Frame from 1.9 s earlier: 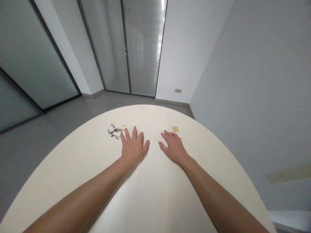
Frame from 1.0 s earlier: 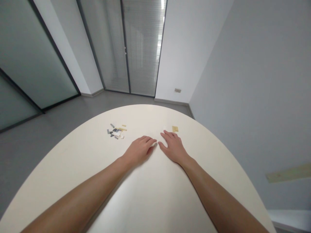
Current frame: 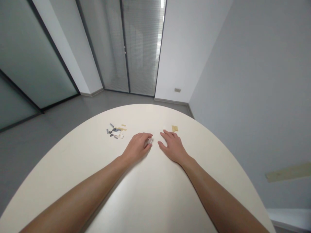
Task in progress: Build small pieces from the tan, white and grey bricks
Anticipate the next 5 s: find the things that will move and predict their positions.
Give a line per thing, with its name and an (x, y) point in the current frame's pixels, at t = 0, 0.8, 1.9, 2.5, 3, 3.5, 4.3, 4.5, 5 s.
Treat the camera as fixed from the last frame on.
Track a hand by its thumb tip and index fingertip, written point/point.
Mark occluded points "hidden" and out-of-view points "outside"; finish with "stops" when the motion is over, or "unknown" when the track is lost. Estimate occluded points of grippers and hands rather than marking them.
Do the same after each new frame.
left hand: (150, 144)/(152, 137) (149, 144)/(156, 139) (149, 143)/(153, 138) (149, 141)/(152, 139) (149, 142)/(153, 140) (149, 143)/(153, 142) (148, 144)/(150, 145) stops
right hand: (160, 142)/(161, 134) (158, 143)/(155, 142) stops

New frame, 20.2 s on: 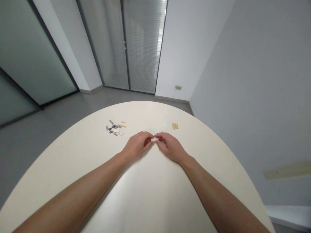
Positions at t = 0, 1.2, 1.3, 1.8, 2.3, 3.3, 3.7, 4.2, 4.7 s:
right hand: (158, 141)/(155, 137) (158, 142)/(157, 142) stops

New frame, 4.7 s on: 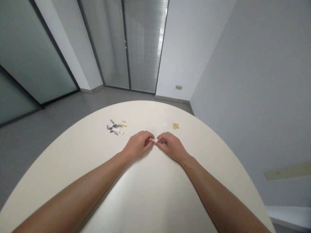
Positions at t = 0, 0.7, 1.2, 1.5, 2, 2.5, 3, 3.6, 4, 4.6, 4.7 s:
right hand: (156, 143)/(158, 143) (156, 142)/(155, 143) (156, 142)/(154, 142) (156, 142)/(152, 141) (157, 143)/(155, 140) (156, 142)/(157, 142) (156, 142)/(159, 142) (156, 142)/(157, 142) (157, 142)/(155, 142) (157, 142)/(152, 141) (157, 142)/(151, 140)

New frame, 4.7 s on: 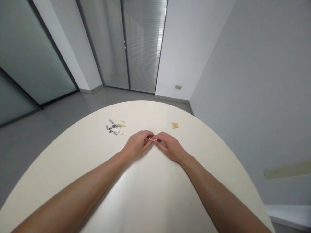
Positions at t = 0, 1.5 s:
right hand: (156, 142)/(150, 140) (156, 142)/(158, 142)

